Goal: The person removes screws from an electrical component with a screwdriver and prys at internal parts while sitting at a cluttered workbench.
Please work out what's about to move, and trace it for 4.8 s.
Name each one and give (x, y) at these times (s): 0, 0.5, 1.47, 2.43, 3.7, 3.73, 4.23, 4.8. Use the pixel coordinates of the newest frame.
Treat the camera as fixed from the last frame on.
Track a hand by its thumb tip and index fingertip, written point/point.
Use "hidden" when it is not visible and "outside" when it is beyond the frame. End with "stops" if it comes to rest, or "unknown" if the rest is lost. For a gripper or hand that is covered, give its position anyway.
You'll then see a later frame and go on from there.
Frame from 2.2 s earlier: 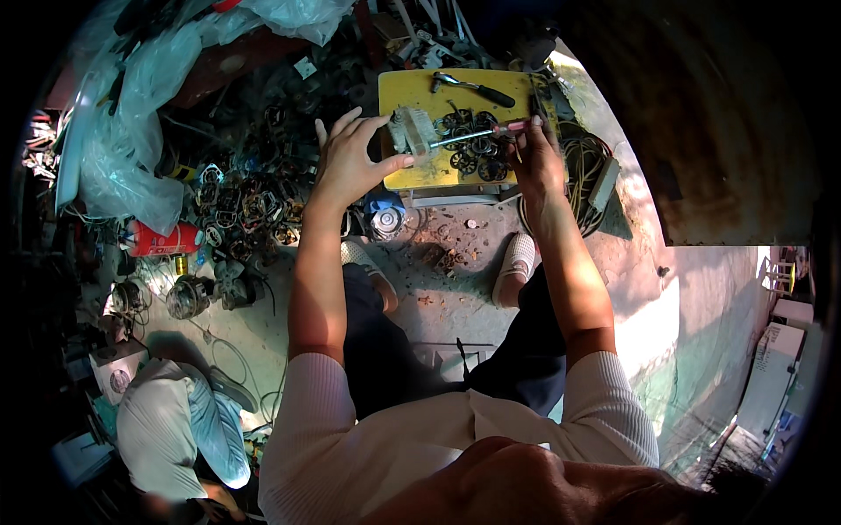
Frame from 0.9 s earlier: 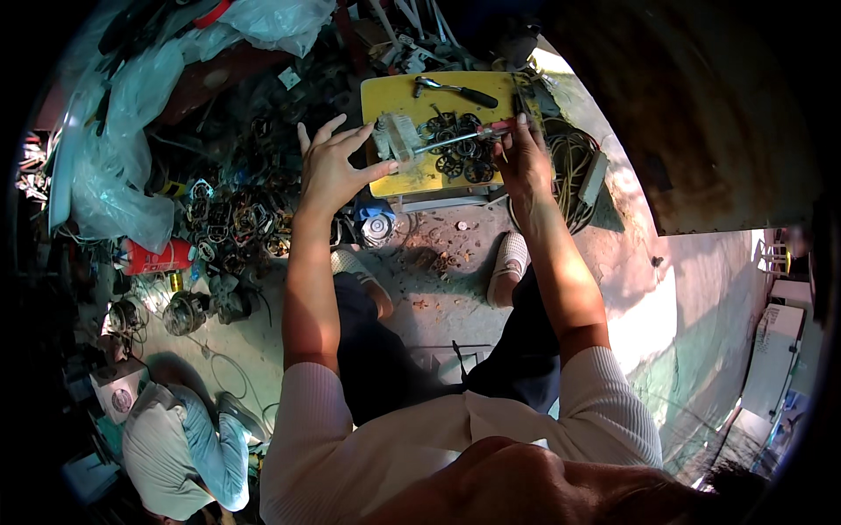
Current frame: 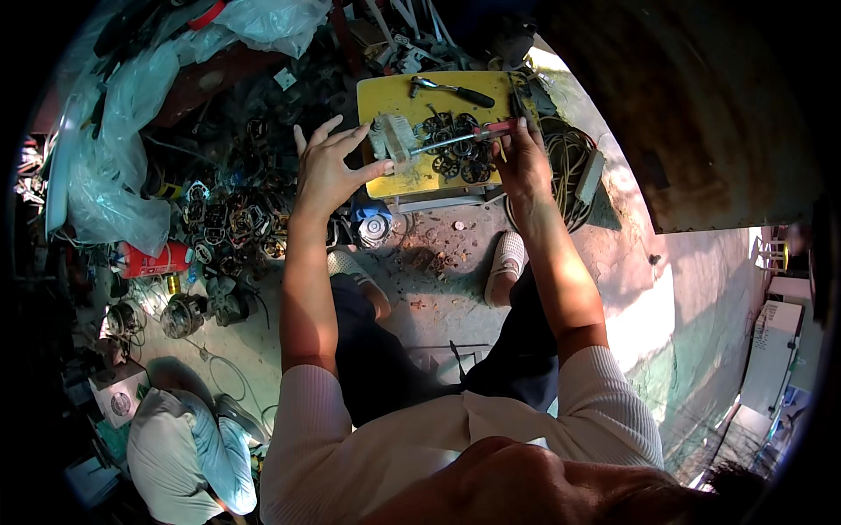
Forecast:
right hand: (524, 120)/(518, 111) (525, 120)/(516, 112) (524, 122)/(519, 112) (527, 121)/(520, 114) (524, 126)/(518, 118) (523, 126)/(516, 119) (513, 128)/(509, 120) (516, 132)/(508, 125)

